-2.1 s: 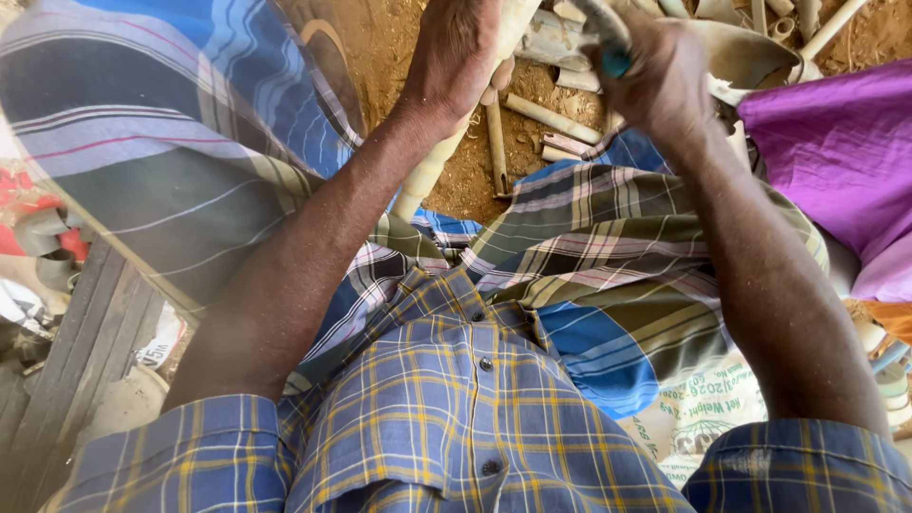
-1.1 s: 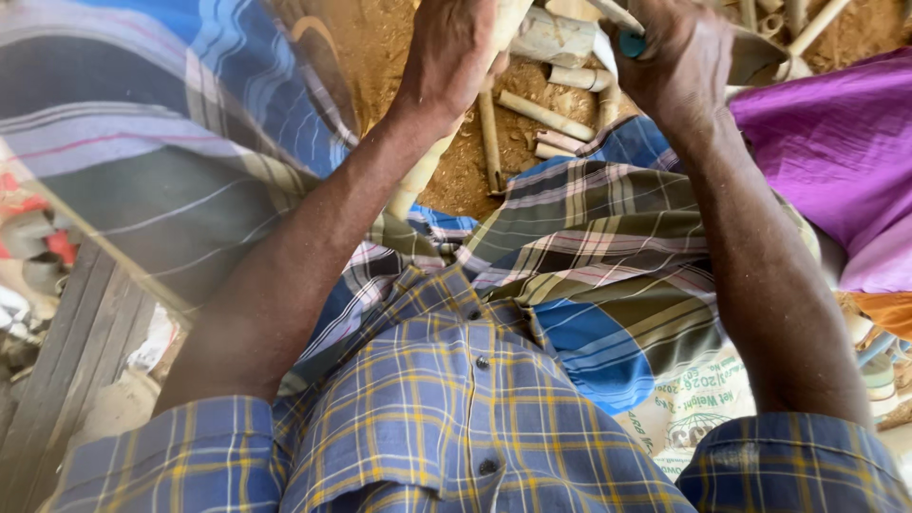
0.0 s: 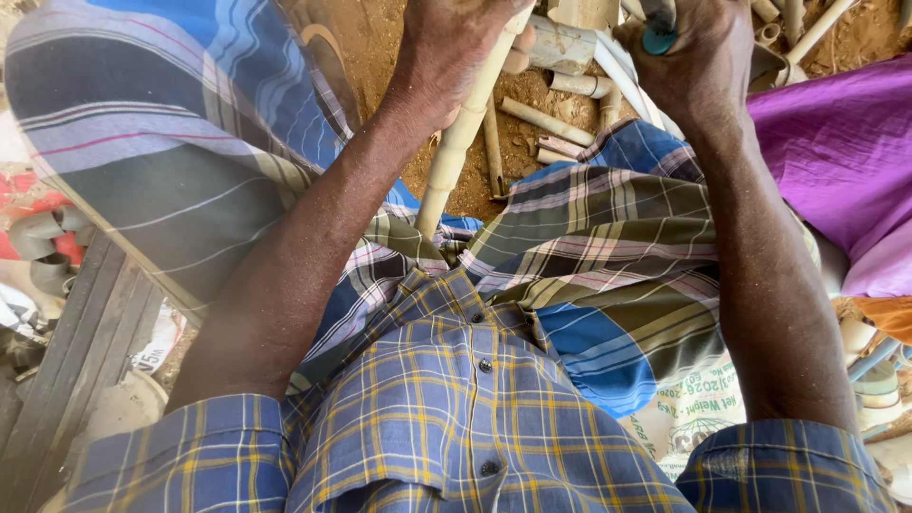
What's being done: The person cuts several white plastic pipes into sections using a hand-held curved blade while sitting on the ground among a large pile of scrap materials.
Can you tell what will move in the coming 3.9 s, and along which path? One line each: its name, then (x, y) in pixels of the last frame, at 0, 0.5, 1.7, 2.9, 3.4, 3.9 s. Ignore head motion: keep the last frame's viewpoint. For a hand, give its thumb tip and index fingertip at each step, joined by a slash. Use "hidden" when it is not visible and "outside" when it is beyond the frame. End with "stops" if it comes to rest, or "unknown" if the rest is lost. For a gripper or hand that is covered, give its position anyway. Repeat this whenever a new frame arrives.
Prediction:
curved saw blade with teal handle: (658, 17) (629, 28) (647, 27) (662, 25) (618, 32) (655, 30)
left hand: outside (536, 15)/(540, 19) (516, 7)/(521, 34) outside/(515, 49) (499, 4)/(505, 62) outside/(513, 49)
right hand: (641, 32)/(655, 9) (608, 55)/(620, 33) (642, 20)/(648, 11) (681, 16)/(678, 7) (617, 29)/(618, 19) (667, 15)/(660, 4)

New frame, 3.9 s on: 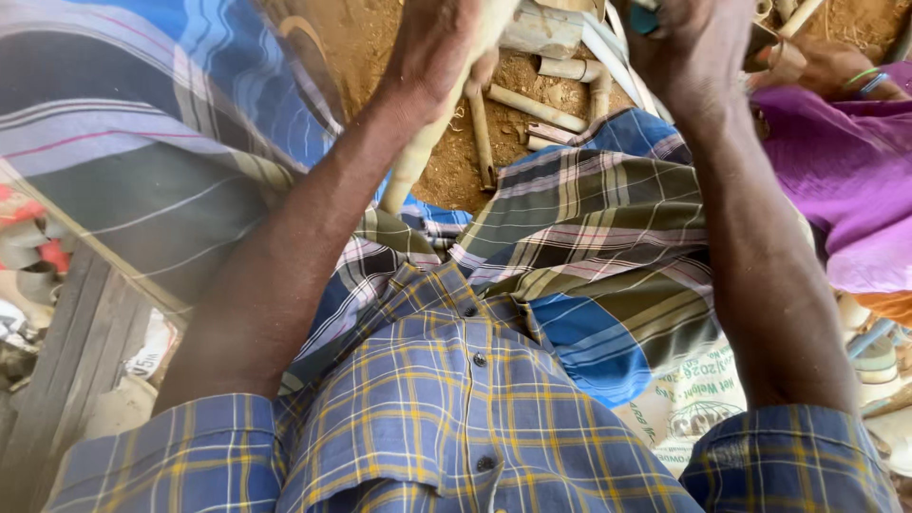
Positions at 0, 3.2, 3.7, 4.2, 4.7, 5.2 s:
curved saw blade with teal handle: (641, 11) hidden (570, 19) (635, 2) (577, 18) (621, 19)

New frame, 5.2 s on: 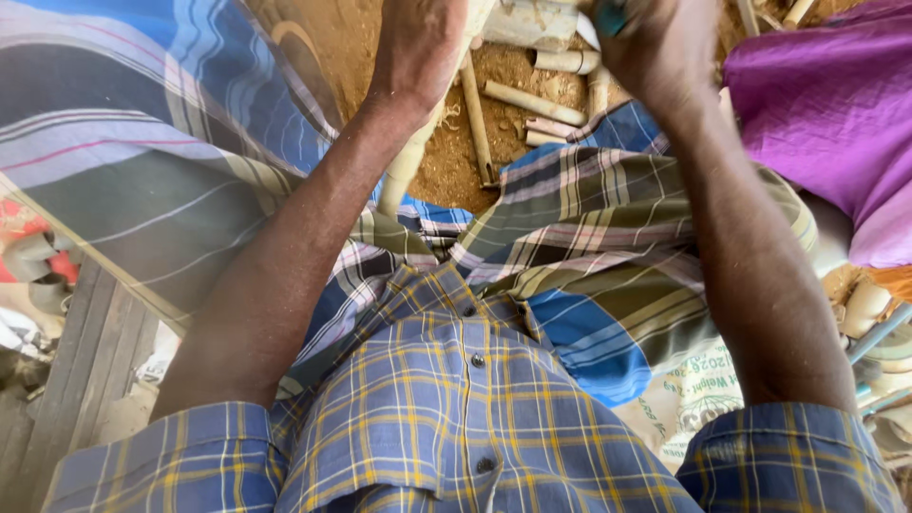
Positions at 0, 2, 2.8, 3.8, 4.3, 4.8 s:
curved saw blade with teal handle: (610, 11) hidden (607, 1) (447, 11) (422, 22) (463, 13)

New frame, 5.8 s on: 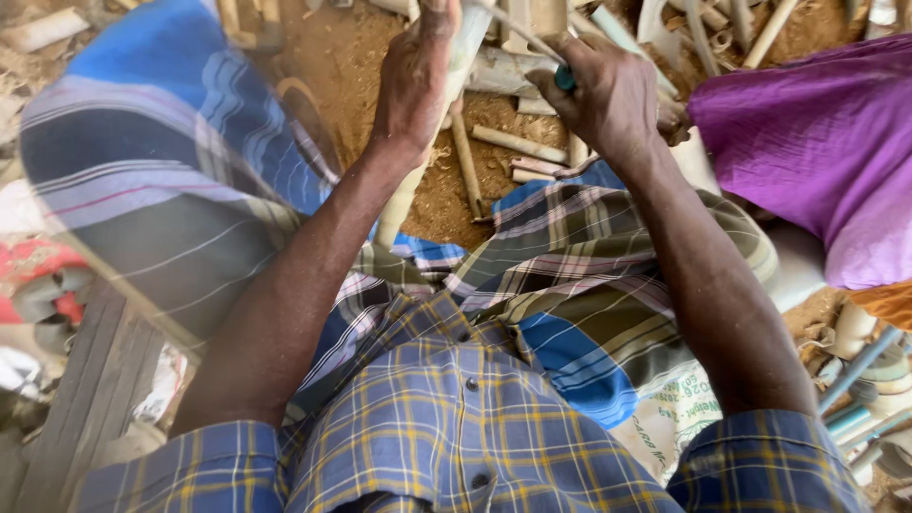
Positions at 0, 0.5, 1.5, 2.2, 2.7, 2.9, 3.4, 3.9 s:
cream plastic pipe with fittings: (446, 97) (447, 108) (440, 110) (442, 125) stops
curved saw blade with teal handle: (524, 34) (498, 60) (539, 46) (526, 52) (514, 64) (517, 61) (549, 56) (574, 45)
left hand: (435, 19)/(459, 65) (439, 23)/(462, 80) (438, 20)/(465, 68) (448, 21)/(464, 68) (447, 22)/(463, 69) (445, 22)/(460, 68) (457, 29)/(471, 62) (452, 21)/(466, 66)
right hand: (536, 68)/(549, 50) (506, 103)/(515, 90) (541, 61)/(554, 38) (530, 70)/(533, 61) (503, 113)/(509, 100) (506, 109)/(511, 104) (531, 84)/(539, 65) (573, 52)/(579, 35)

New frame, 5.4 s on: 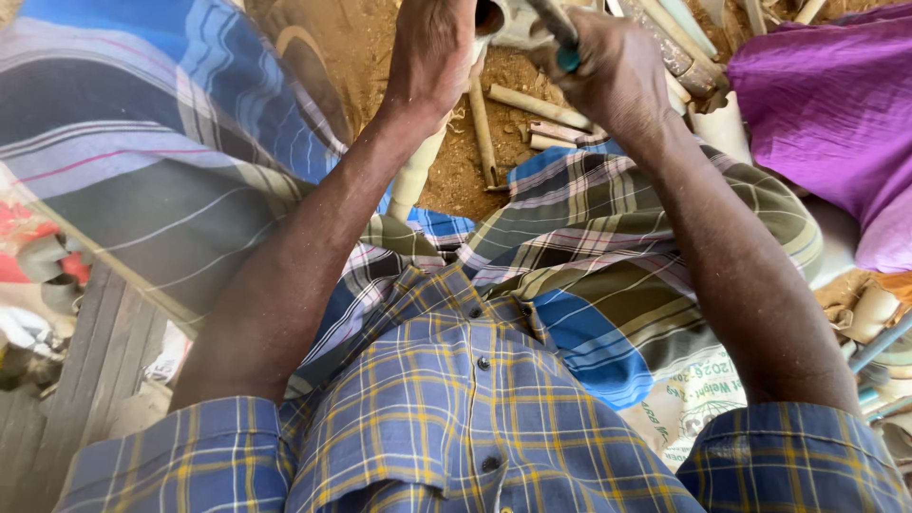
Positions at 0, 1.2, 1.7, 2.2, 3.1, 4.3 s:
cream plastic pipe with fittings: (447, 105) (439, 104) (434, 100) (434, 92) (444, 90) (419, 45)
curved saw blade with teal handle: (554, 20) (535, 31) (560, 20) (584, 9) outside (506, 23)
left hand: outside outside/(466, 28) outside/(463, 26) outside/(466, 21) outside outside
right hand: (539, 54)/(546, 45) (515, 77)/(517, 57) unknown

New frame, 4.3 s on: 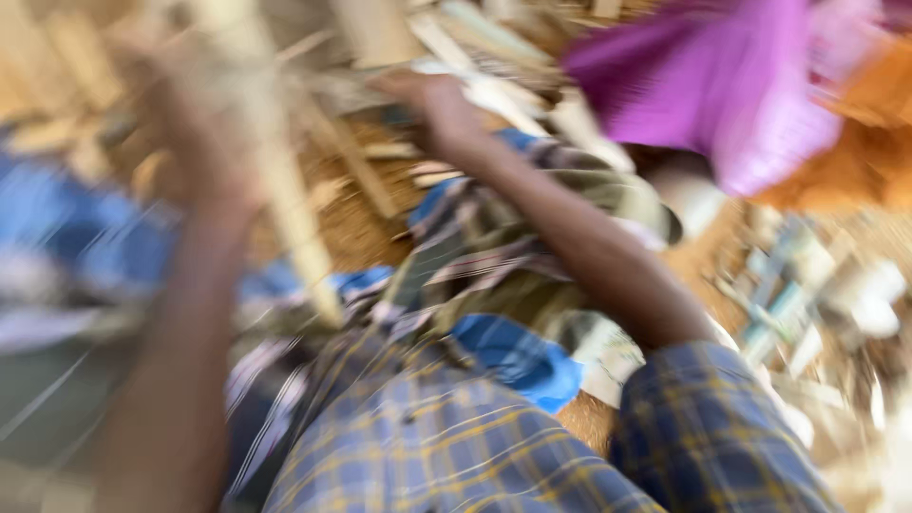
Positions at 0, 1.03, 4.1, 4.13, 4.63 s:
cream plastic pipe with fittings: (264, 128) (224, 67) (267, 113) stops
curved saw blade with teal handle: (349, 83) outside (298, 146) (304, 148) (323, 139)
left hand: (174, 63)/(226, 38) (147, 3)/(181, 6) unknown
right hand: (396, 122)/(371, 83) (407, 72)/(414, 37) (328, 210)/(325, 193) (332, 209)/(328, 196) (338, 192)/(326, 182)

